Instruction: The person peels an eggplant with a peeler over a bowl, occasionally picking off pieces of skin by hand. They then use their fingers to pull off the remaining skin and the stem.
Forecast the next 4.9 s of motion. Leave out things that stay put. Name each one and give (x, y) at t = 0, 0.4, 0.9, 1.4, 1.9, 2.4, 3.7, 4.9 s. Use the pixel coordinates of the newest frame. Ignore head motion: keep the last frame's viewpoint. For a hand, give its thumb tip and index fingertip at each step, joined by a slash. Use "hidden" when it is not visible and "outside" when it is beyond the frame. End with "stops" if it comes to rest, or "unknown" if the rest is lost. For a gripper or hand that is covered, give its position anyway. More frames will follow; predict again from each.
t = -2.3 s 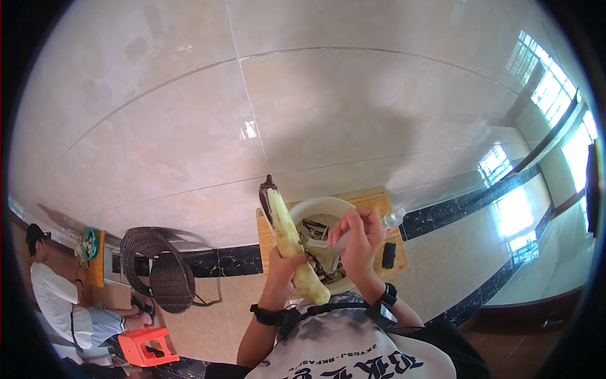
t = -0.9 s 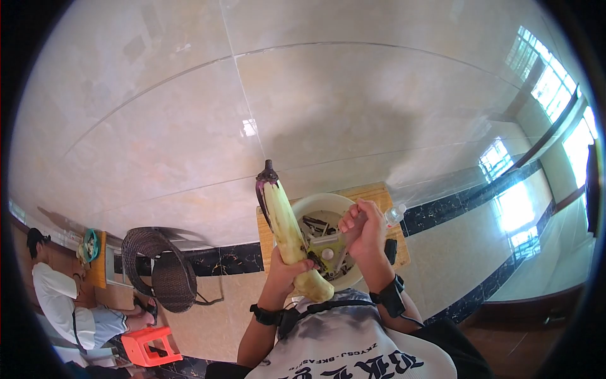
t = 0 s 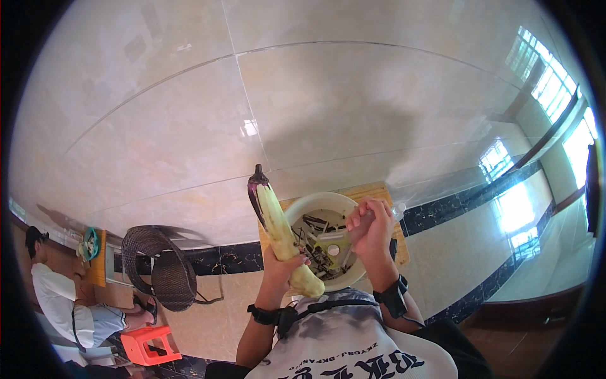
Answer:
long peeled eggplant: (281, 237) (281, 237) (281, 237) (284, 235) (285, 236) (289, 237) (293, 241) (296, 240)
left hand: (304, 257)/(299, 244) (302, 254)/(299, 243) (298, 256)/(297, 240) (305, 253)/(299, 238) (283, 236)/(296, 230) (282, 235)/(298, 230) (287, 239)/(303, 235) (296, 246)/(304, 243)
right hand: (370, 197)/(370, 206) (318, 237)/(318, 229) (314, 241)/(309, 236) (306, 249)/(302, 244) (318, 233)/(314, 228) (312, 240)/(310, 235) (326, 239)/(325, 233) (331, 229)/(334, 227)

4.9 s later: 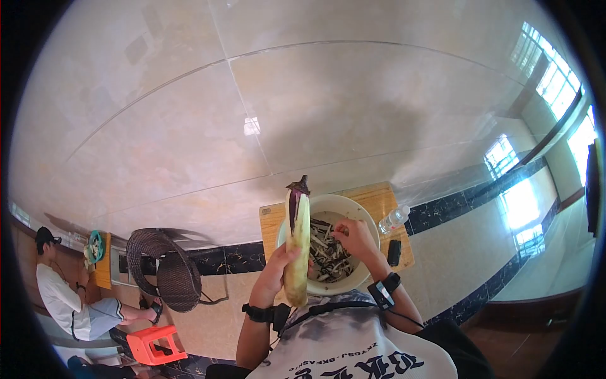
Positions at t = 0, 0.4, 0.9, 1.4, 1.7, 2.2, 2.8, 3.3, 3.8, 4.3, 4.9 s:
long peeled eggplant: (297, 244) (306, 245) (321, 254) (320, 265) (319, 266) (319, 261) (319, 268) (324, 261) (322, 267) (319, 262) (318, 263)
green vegetable peeler: hidden (359, 246) (340, 247) (359, 229) (383, 207) (339, 253) (378, 214) (344, 248) (387, 214) (339, 254) (332, 257)
left hand: (297, 251)/(306, 248) (319, 268)/(309, 241) (330, 280)/(324, 250) (321, 293)/(320, 257) (321, 295)/(317, 259) (327, 288)/(321, 250) (323, 298)/(316, 254) (326, 292)/(320, 249) (327, 299)/(321, 261) (327, 282)/(322, 252) (324, 289)/(319, 249)
right hand: (334, 233)/(337, 230) (349, 206)/(349, 216) (347, 202)/(349, 205) (379, 182)/(382, 184) (410, 160)/(413, 163) (351, 205)/(355, 207) (409, 166)/(412, 169) (362, 198)/(367, 200) (419, 166)/(423, 170) (358, 204)/(363, 204) (352, 211)/(357, 210)

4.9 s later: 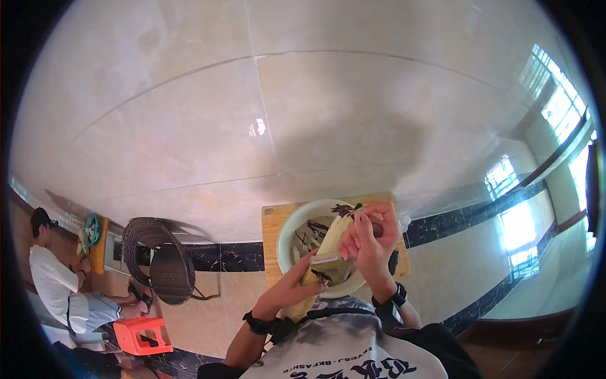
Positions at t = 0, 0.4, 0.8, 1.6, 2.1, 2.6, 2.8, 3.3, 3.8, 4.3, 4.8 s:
long peeled eggplant: (321, 263) (322, 273) (300, 253) (300, 238) (282, 237) (280, 240) (283, 240) (284, 239) (292, 237) (292, 234) (291, 232)
green vegetable peeler: (339, 256) (375, 223) (379, 219) (346, 242) (339, 240) (336, 242) (339, 243) (346, 242) (343, 240) (346, 240) (337, 240)
left hand: (325, 290)/(322, 250) (322, 299)/(322, 263) (313, 279)/(309, 256) (322, 258)/(316, 237) (307, 251)/(300, 242) (305, 252)/(299, 244) (306, 254)/(302, 246) (306, 253)/(302, 245) (317, 248)/(309, 236) (315, 248)/(308, 235) (311, 242)/(300, 228)
right hand: (361, 213)/(365, 213) (401, 183)/(403, 185) (414, 179)/(418, 181) (377, 209)/(380, 197) (364, 231)/(365, 208) (361, 231)/(362, 209) (365, 232)/(365, 209) (372, 232)/(376, 208) (366, 232)/(369, 211) (369, 232)/(373, 209) (353, 245)/(357, 222)

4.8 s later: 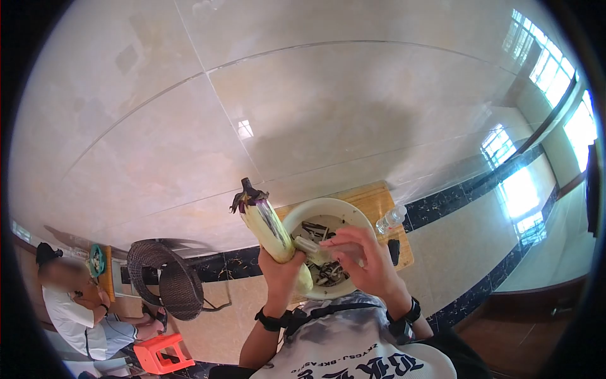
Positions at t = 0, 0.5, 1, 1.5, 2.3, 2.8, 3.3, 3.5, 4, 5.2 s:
long peeled eggplant: (278, 244) (276, 245) (276, 246) (279, 249) (286, 253) (287, 252) (282, 252) (285, 254) (293, 256) (312, 264)
green vegetable peeler: (321, 251) (326, 250) (331, 250) (346, 247) hidden hidden hidden hidden (345, 256) (330, 258)
left hand: (300, 251)/(287, 238) (299, 255)/(292, 241) (300, 256)/(294, 246) (303, 258)/(300, 249) (304, 261)/(304, 252) (304, 263)/(305, 248) (301, 263)/(300, 245) (303, 267)/(299, 252) (304, 264)/(297, 245) (332, 285)/(323, 246)
right hand: (339, 254)/(341, 230) (345, 245)/(347, 221) (356, 241)/(360, 216) (353, 242)/(349, 236) (315, 262)/(313, 257) (318, 249)/(316, 244) (333, 242)/(333, 237) (333, 240)/(333, 237) (339, 225)/(338, 225) (341, 211)/(343, 213)

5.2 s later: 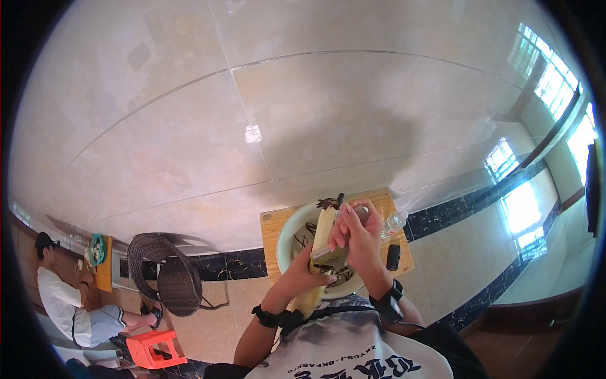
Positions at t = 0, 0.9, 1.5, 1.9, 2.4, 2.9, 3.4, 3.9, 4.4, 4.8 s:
long peeled eggplant: (317, 259) (313, 257) (315, 254) (315, 256) (310, 255) (321, 270) (317, 260) (314, 260) (314, 261) (310, 248)
green vegetable peeler: (336, 250) (335, 242) (383, 196) (340, 242) (373, 211) (377, 196) (342, 237) (382, 203) (349, 228) (365, 216)
left hand: (336, 279)/(328, 242) (327, 279)/(319, 234) (325, 283)/(314, 233) (326, 278)/(322, 235) (323, 273)/(316, 238) (331, 288)/(322, 248) (331, 277)/(320, 239) (323, 283)/(314, 243) (322, 286)/(314, 243) (311, 274)/(297, 237)
right hand: (349, 206)/(351, 208) (353, 200)/(356, 206) (412, 165)/(413, 173) (360, 203)/(366, 207) (398, 173)/(402, 180) (397, 161)/(400, 167) (361, 196)/(365, 200) (409, 168)/(411, 176) (369, 184)/(374, 189) (356, 185)/(367, 176)

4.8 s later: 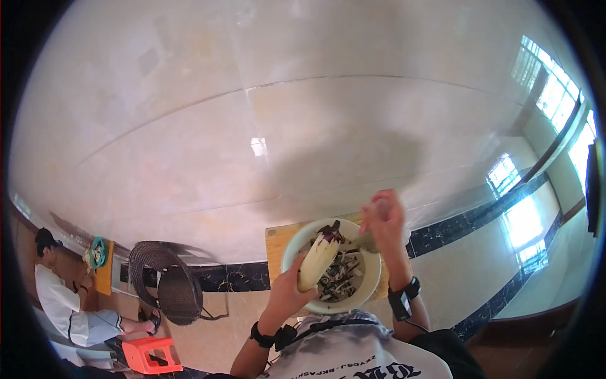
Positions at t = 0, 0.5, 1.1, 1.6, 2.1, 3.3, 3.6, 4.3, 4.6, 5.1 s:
long peeled eggplant: (315, 265) (313, 260) (318, 278) (318, 281) (321, 280) (289, 274) (294, 275) (306, 270) stops
green vegetable peeler: (370, 236) (346, 236) (354, 266) (346, 276) (349, 274) (350, 272) (349, 277) (350, 285) (349, 286) (358, 252)
left hand: (316, 290)/(303, 255) (329, 275)/(312, 249) (329, 295)/(325, 261) (326, 297)/(326, 271) (329, 297)/(327, 277) (306, 278)/(303, 254) (309, 279)/(305, 258) (314, 276)/(306, 258) stops
right hand: (363, 206)/(373, 198) (326, 248)/(329, 224) (334, 256)/(328, 254) (337, 251)/(336, 259) (340, 248)/(340, 257) (332, 240)/(328, 245) (337, 246)/(332, 245) (342, 240)/(339, 249) (344, 241)/(338, 249) (335, 254)/(343, 224)

